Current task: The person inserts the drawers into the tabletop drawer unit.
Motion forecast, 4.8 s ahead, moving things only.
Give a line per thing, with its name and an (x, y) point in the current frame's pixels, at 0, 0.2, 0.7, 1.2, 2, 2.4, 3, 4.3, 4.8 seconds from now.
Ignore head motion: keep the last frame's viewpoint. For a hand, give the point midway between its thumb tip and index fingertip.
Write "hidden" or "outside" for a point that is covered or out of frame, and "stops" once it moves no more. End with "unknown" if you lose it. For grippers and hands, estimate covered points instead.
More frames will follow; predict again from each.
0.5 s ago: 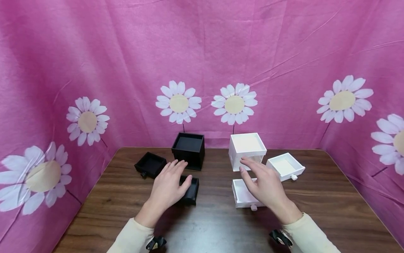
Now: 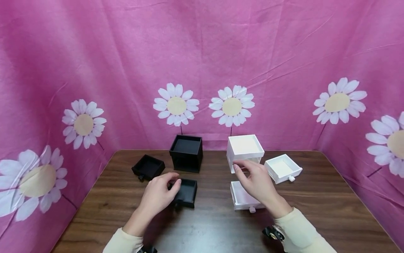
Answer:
left hand: (183, 181) (180, 184) (175, 193) (172, 199) (172, 210) (175, 209) (180, 210) stops
right hand: (239, 166) (236, 165) (230, 162) (225, 159) (216, 154) (213, 151) (206, 147) (201, 144) (201, 144)

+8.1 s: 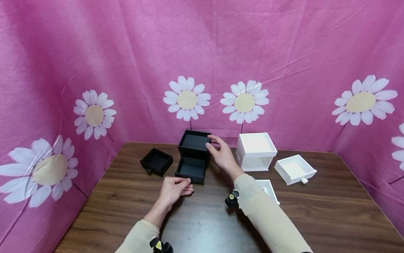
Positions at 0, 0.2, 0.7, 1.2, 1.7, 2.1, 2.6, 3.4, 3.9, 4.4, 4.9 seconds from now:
black drawer with knob: (191, 169) (191, 169) (192, 169) (192, 166) (193, 165) (194, 163) stops
left hand: (194, 183) (194, 183) (194, 181) (196, 177) (196, 175) (197, 172) (198, 171) (198, 167) (196, 168) (190, 172) (184, 175)

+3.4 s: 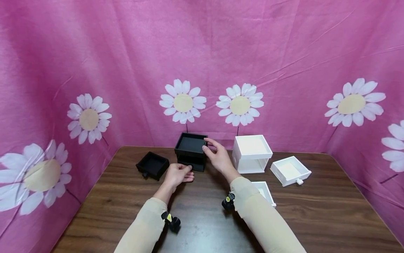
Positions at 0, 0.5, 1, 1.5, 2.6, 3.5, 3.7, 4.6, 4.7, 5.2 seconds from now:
left hand: (195, 170) (192, 171) (187, 175) (181, 178) (162, 181) (150, 181) stops

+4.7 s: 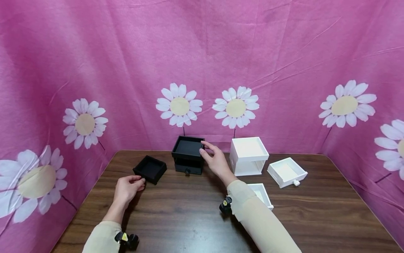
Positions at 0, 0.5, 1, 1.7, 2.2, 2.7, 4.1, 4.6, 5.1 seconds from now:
black drawer with knob: (150, 169) (150, 171) (150, 171) (152, 174) (157, 174) (164, 174) (180, 172) (183, 170) (184, 169)
left hand: (145, 181) (147, 183) (147, 184) (148, 186) (154, 187) (161, 188) (180, 187) (184, 185) (186, 182)

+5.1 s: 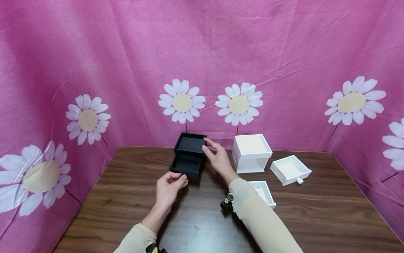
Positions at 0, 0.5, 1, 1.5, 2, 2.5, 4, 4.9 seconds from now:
black drawer with knob: (186, 166) (187, 164) (188, 162) (189, 160) stops
left hand: (188, 179) (189, 176) (190, 171) (191, 167) (192, 164) (193, 162) (201, 169) (210, 170)
right hand: (207, 143) (207, 143) (207, 143) (207, 143) (207, 143) (207, 143) (216, 150) (228, 156)

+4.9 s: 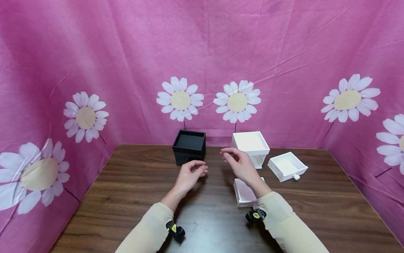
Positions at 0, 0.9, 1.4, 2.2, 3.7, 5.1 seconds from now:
left hand: (209, 167) (217, 165) (222, 163) (230, 156) (241, 141) (243, 142)
right hand: (227, 153) (246, 156) (253, 161) (262, 172) (272, 192) (264, 210)

